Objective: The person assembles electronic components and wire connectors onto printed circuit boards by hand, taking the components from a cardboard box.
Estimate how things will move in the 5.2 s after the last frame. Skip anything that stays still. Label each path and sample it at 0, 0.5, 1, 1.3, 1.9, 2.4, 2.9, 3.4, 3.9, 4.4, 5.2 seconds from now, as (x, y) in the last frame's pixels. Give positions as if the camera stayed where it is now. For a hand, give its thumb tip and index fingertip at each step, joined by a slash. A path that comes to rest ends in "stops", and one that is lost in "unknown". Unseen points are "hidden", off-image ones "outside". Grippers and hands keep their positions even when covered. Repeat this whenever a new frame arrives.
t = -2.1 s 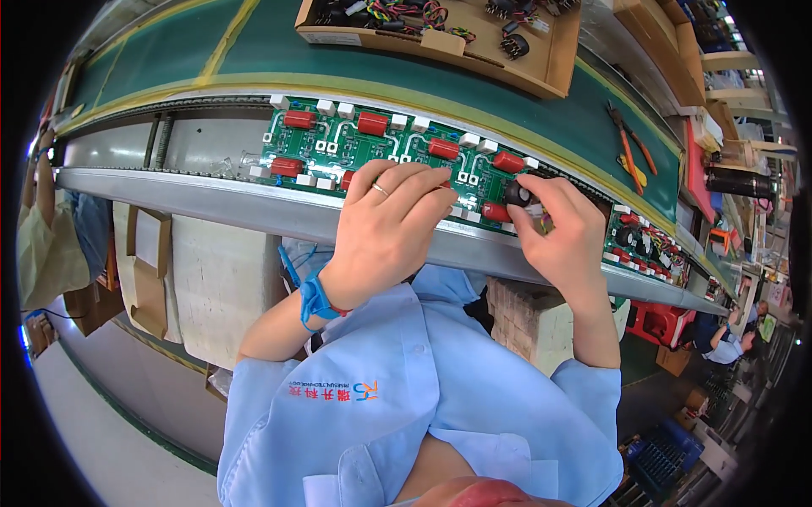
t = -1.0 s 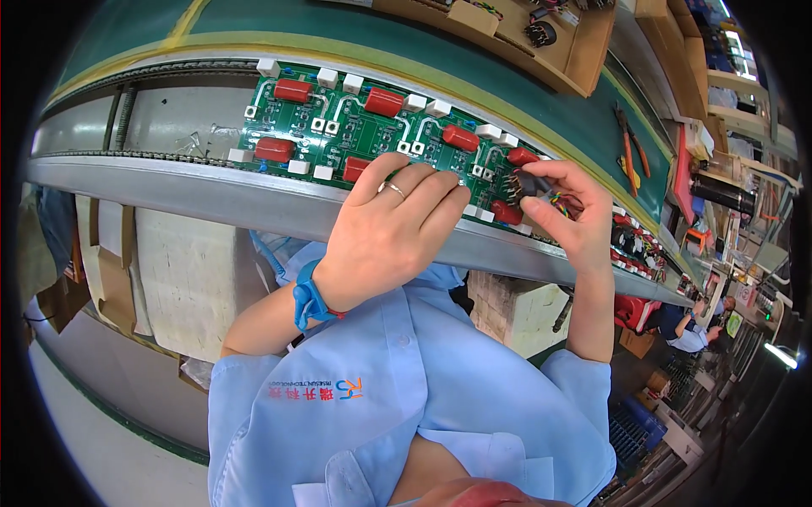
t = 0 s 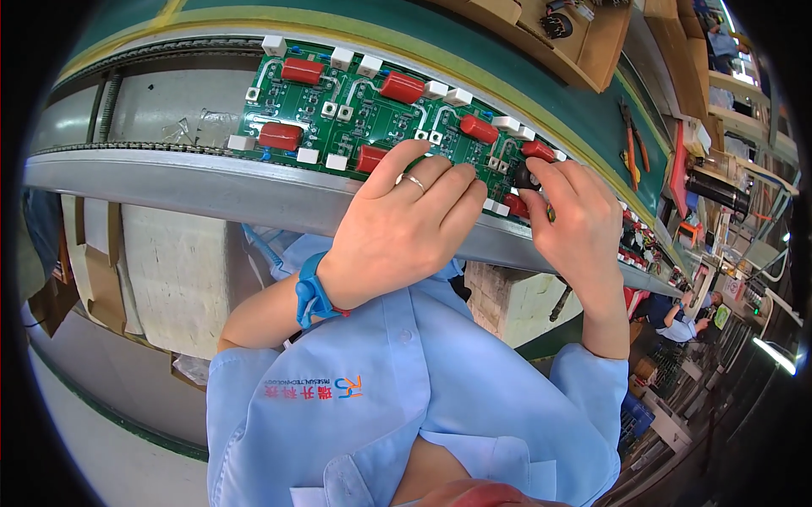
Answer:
green circuit board panel: (332, 112) (332, 112) (332, 112) (332, 112) (332, 112) (332, 112) (332, 112) (332, 112) (332, 112) (402, 128) (489, 166)
green circuit board panel: (492, 162) (492, 162) (509, 170) (503, 166) (503, 166) (503, 166) (503, 166) (503, 166) (503, 166) (542, 190) (605, 218)
black round component with wires: (527, 176) (532, 176) (571, 202) stops
black round component with wires: hidden hidden (535, 26) (522, 64) (459, 214) (501, 168) (507, 161) (511, 165) (508, 158) (509, 164) (509, 164)
left hand: (448, 203)/(473, 185) (447, 199)/(472, 186) (469, 208)/(489, 202) (467, 209)/(485, 172) (452, 269)/(466, 215) (407, 221)/(428, 188) (399, 178)/(403, 160) (392, 186)/(405, 161) (393, 171)/(411, 159) (428, 200)/(453, 179) (461, 200)/(491, 192)
right hand: (532, 192)/(535, 164) (528, 191)/(539, 161) (572, 21)/(553, 7) (594, 71)/(588, 49) (500, 274)/(492, 253) (498, 205)/(511, 169) (498, 178)/(496, 144) (514, 179)/(492, 146) (511, 176)/(493, 140) (575, 8)/outside outside

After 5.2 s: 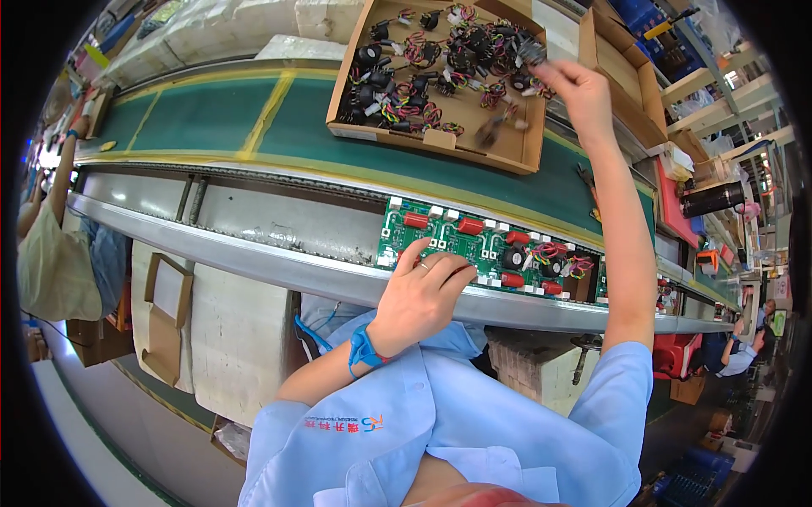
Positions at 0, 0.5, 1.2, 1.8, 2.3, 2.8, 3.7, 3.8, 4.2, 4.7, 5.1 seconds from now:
green circuit board panel: (438, 243) (419, 285) (419, 285) (419, 285) (419, 285) (419, 285) (419, 285) (430, 236) (480, 263) (476, 254) (476, 254)
black round component with wires: (532, 53) (438, 249) (427, 265) (450, 262) (501, 247) (474, 249) (484, 255) (484, 255) (484, 255) hidden hidden
black round component with wires: hidden hidden hidden hidden hidden hidden (477, 143) (477, 143) (492, 143) (439, 238) (447, 246)
left hand: (453, 281)/(472, 271) (443, 262)/(435, 212) (434, 276)/(439, 240) (441, 250)/(443, 224) (401, 244)/(407, 231) (423, 273)/(426, 262) (420, 274)/(429, 264) (420, 275)/(434, 265) (458, 286)/(471, 270) (447, 259)/(446, 213) (445, 267)/(450, 235)
right hand: (537, 65)/(535, 68) (469, 244)/(482, 237) (453, 259)/(457, 243) (460, 267)/(458, 239) (512, 259)/(515, 231) (485, 268)/(482, 244) (480, 246)/(490, 217) (501, 188)/(508, 163) (514, 145)/(509, 131) (474, 251)/(456, 231) (477, 255)/(462, 235)

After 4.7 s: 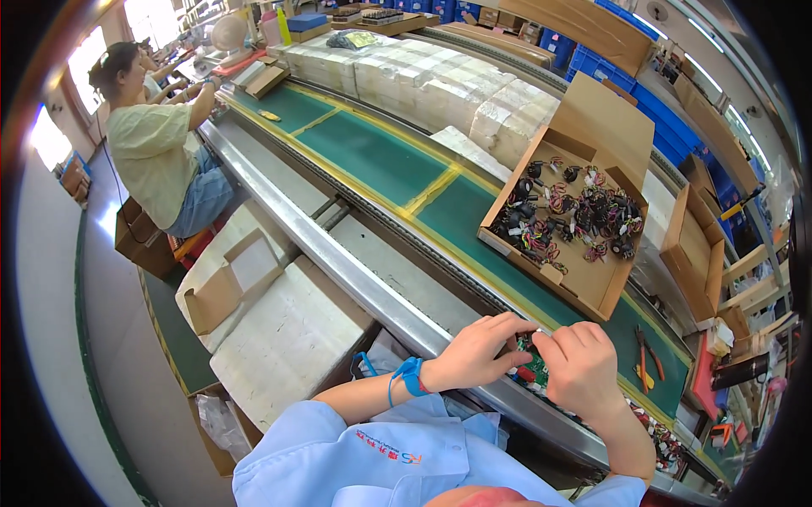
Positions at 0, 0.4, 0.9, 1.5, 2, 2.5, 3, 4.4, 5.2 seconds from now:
green circuit board panel: (535, 363) (535, 363) (535, 363) (535, 363) (535, 363) (535, 363) (535, 363) (604, 406) (665, 451)
green circuit board panel: (589, 385) (589, 385) (589, 385) hidden hidden hidden hidden (643, 428) (681, 460)
black round component with wires: (527, 340) (528, 348) (532, 369) (556, 368) (542, 363) (538, 363) (539, 362) (592, 401) hidden
left hand: (522, 358)/(537, 324) (518, 364)/(532, 341) (527, 364)/(538, 345) (498, 379)/(501, 369) (500, 382)/(501, 377) (497, 386)/(501, 377) (494, 377)/(497, 373) (434, 295)/(430, 292) (508, 295)/(507, 289)
right hand: (549, 355)/(544, 336) (548, 360)/(544, 342) (538, 381)/(537, 357) (549, 384)/(558, 363) (541, 372)/(545, 354) (542, 373)/(543, 354) (536, 374)/(541, 353) (561, 405)/(561, 404) (641, 443)/(638, 438)

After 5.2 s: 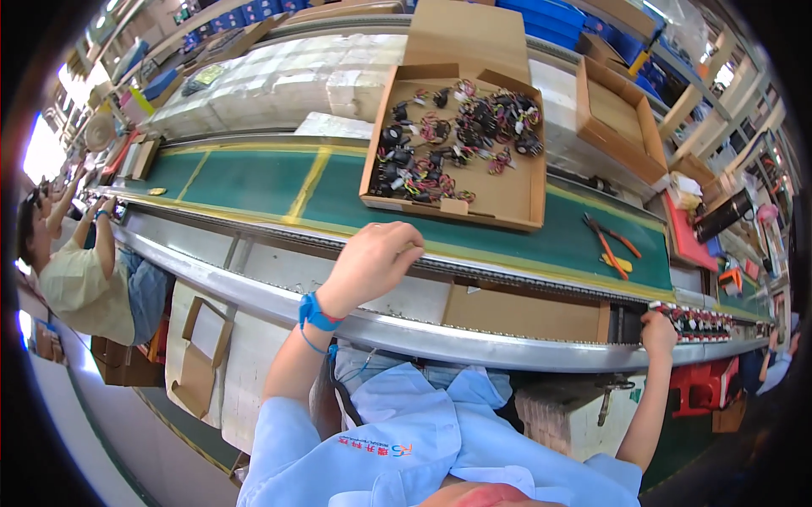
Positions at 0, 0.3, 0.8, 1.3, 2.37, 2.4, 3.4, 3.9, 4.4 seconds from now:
green circuit board panel: (679, 323) (695, 320) hidden hidden hidden hidden hidden hidden hidden
green circuit board panel: (700, 326) (719, 324) hidden hidden hidden hidden hidden hidden hidden
left hand: (415, 251)/(411, 246) (438, 261)/(435, 254) (510, 307)/(514, 300) (504, 324)/(504, 318) (509, 321)/(509, 314) (509, 321)/(509, 314) (518, 317)/(508, 308) (519, 316)/(512, 308) (520, 317)/(515, 308)
right hand: (649, 325)/(644, 321) (654, 311)/(653, 307) (457, 334)/(447, 290) (488, 268)/(475, 285) (488, 260)/(475, 277) (488, 260)/(475, 276) (492, 253)/(475, 271) stops

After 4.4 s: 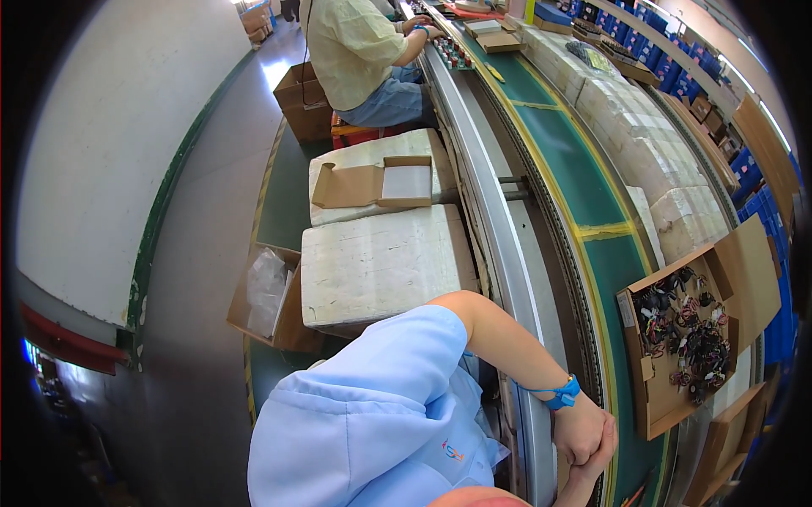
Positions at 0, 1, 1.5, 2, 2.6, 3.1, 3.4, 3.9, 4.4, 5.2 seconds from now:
left hand: (563, 464)/(568, 456) (564, 457)/(567, 453) (562, 457)/(566, 453) (563, 459)/(566, 453) (565, 459)/(568, 452) (565, 459)/(567, 452) (566, 459)/(568, 452) (565, 459)/(568, 452) (563, 460)/(567, 453) (571, 236)/(593, 234)
right hand: (618, 418)/(596, 413) (614, 422)/(597, 416) (610, 424)/(596, 414) (611, 424)/(596, 416) (616, 423)/(597, 415) (617, 423)/(595, 415) (618, 422)/(596, 415) (616, 421)/(596, 414) (613, 426)/(596, 417) (633, 444)/(624, 415)

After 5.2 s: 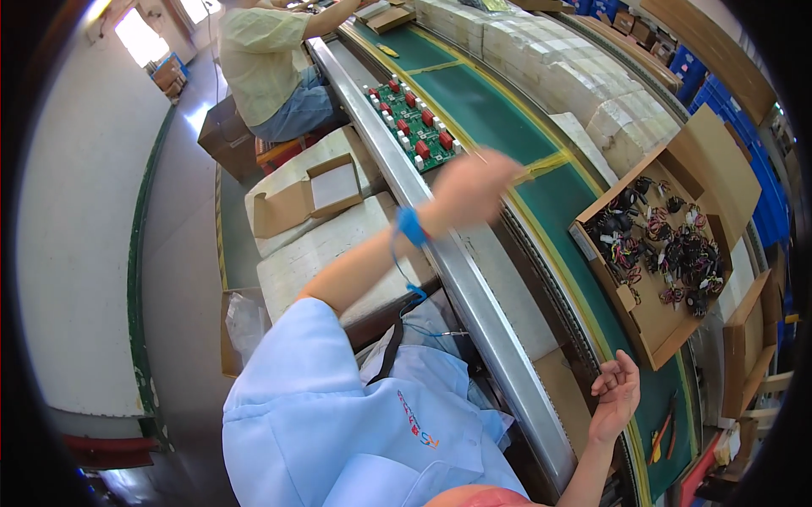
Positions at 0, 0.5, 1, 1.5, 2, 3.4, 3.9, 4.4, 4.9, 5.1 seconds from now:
green circuit board panel: (426, 139) (413, 144) (439, 176) (519, 279) (561, 357) stops
green circuit board panel: (395, 101) (394, 103) (412, 126) (472, 200) (519, 271) stops
black round component with wires: hidden hidden hidden (685, 275) (645, 345) (585, 383) (581, 384) stops
left hand: (498, 184)/(520, 175) (390, 115)/(392, 104) (418, 130)/(420, 115) (492, 242)/(504, 216) (534, 325)/(554, 302) (520, 323)/(533, 317) stops
right hand: (637, 382)/(620, 351) (666, 378)/(658, 348) (676, 253)/(680, 237) (703, 248)/(703, 251) (664, 342)/(665, 342) (577, 393)/(591, 377) (575, 394)/(584, 378) stops

